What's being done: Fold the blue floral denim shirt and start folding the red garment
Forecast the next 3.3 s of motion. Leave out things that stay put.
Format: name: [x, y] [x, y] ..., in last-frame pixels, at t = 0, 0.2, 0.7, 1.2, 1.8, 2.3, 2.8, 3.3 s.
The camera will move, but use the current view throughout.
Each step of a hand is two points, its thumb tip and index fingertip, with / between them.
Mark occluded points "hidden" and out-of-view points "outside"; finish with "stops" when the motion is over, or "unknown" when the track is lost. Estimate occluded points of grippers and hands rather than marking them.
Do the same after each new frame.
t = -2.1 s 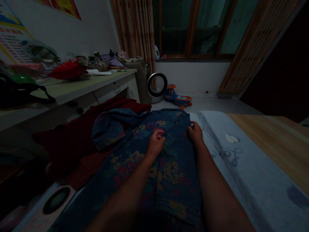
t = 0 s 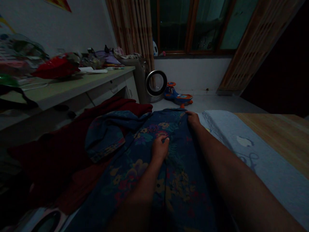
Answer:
blue floral denim shirt: [150, 162] [150, 163] [150, 163] [150, 164] [152, 173] [152, 186] [154, 188] [154, 190]
left hand: [168, 139]/[169, 139] [166, 143]/[166, 140] [170, 142]/[171, 135] [168, 142]/[168, 135] [171, 156]/[163, 141] [177, 192]/[174, 169] [184, 231]/[183, 202] outside
right hand: [186, 117]/[183, 113] [186, 118]/[183, 113] [187, 121]/[187, 117] [192, 132]/[193, 127] outside/[208, 206] outside/[217, 213] outside outside

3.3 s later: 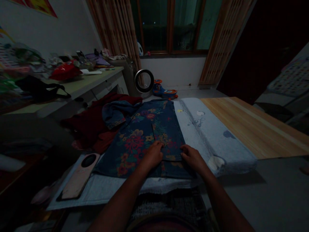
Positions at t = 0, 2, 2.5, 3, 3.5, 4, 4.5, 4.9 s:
left hand: [159, 153]/[166, 148] [155, 117]/[155, 116] [156, 115]/[155, 114] [158, 114]/[156, 115] [159, 114]/[157, 114] [167, 120]/[166, 115] [167, 121]/[164, 114] [167, 121]/[163, 115]
right hand: [182, 153]/[180, 149] [168, 124]/[168, 119] [168, 124]/[168, 119] [168, 124]/[168, 119] [168, 124]/[168, 119] [168, 124]/[168, 119] [169, 114]/[166, 113] [165, 109]/[163, 106]

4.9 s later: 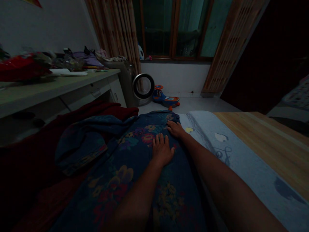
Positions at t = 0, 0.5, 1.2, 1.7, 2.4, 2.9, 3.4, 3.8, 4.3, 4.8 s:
left hand: [173, 148]/[167, 137] [174, 148]/[166, 136] [174, 148]/[165, 136] [174, 148]/[165, 137] [174, 148]/[165, 137] [174, 149]/[165, 137] [172, 148]/[165, 137] [172, 148]/[166, 137] [177, 187]/[178, 175] outside/[183, 206]

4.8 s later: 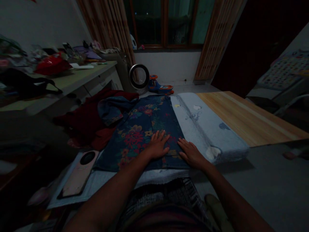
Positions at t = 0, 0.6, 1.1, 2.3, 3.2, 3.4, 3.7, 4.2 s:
left hand: [168, 149]/[169, 136] [169, 152]/[172, 144] [173, 155]/[172, 144] [172, 154]/[171, 145] [162, 146]/[165, 144] [160, 145]/[162, 142] [160, 145]/[162, 142] [161, 147]/[163, 145]
right hand: [180, 153]/[177, 143] [178, 154]/[176, 144] [180, 143]/[177, 138] [177, 145]/[175, 138] unknown

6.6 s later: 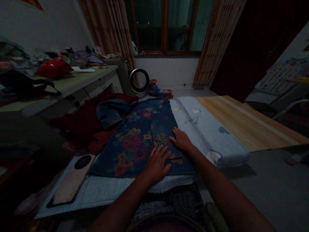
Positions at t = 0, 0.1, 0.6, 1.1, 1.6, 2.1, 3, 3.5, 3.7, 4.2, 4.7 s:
left hand: [170, 166]/[172, 153] [171, 164]/[173, 153] [170, 152]/[169, 140] [171, 151]/[169, 140] [170, 140]/[166, 131] [168, 133]/[166, 129] [162, 124]/[161, 121] [163, 127]/[161, 120] stops
right hand: [170, 138]/[172, 130] [170, 135]/[172, 128] [173, 150]/[174, 140] [179, 157]/[177, 149] [169, 131]/[169, 125] [168, 120]/[170, 116] [166, 111]/[169, 109] [162, 108]/[165, 105] [162, 107]/[165, 105] [164, 107]/[166, 107] [167, 119]/[168, 114]

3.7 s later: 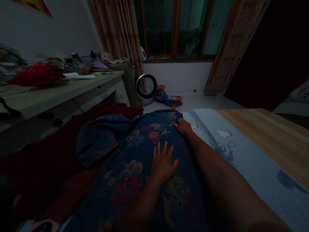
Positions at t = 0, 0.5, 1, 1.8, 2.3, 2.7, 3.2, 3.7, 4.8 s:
left hand: [177, 161]/[173, 146] [177, 161]/[173, 146] [178, 160]/[173, 146] [176, 158]/[171, 147] [189, 229]/[180, 186] outside/[181, 192] outside/[182, 194] outside/[183, 216] [179, 180]/[172, 161]
right hand: [174, 124]/[177, 121] [177, 124]/[178, 123] [182, 143]/[182, 135] [205, 209]/[202, 179] [209, 219]/[203, 190] outside/[195, 208] outside [179, 201]/[176, 178] [175, 156]/[178, 144]

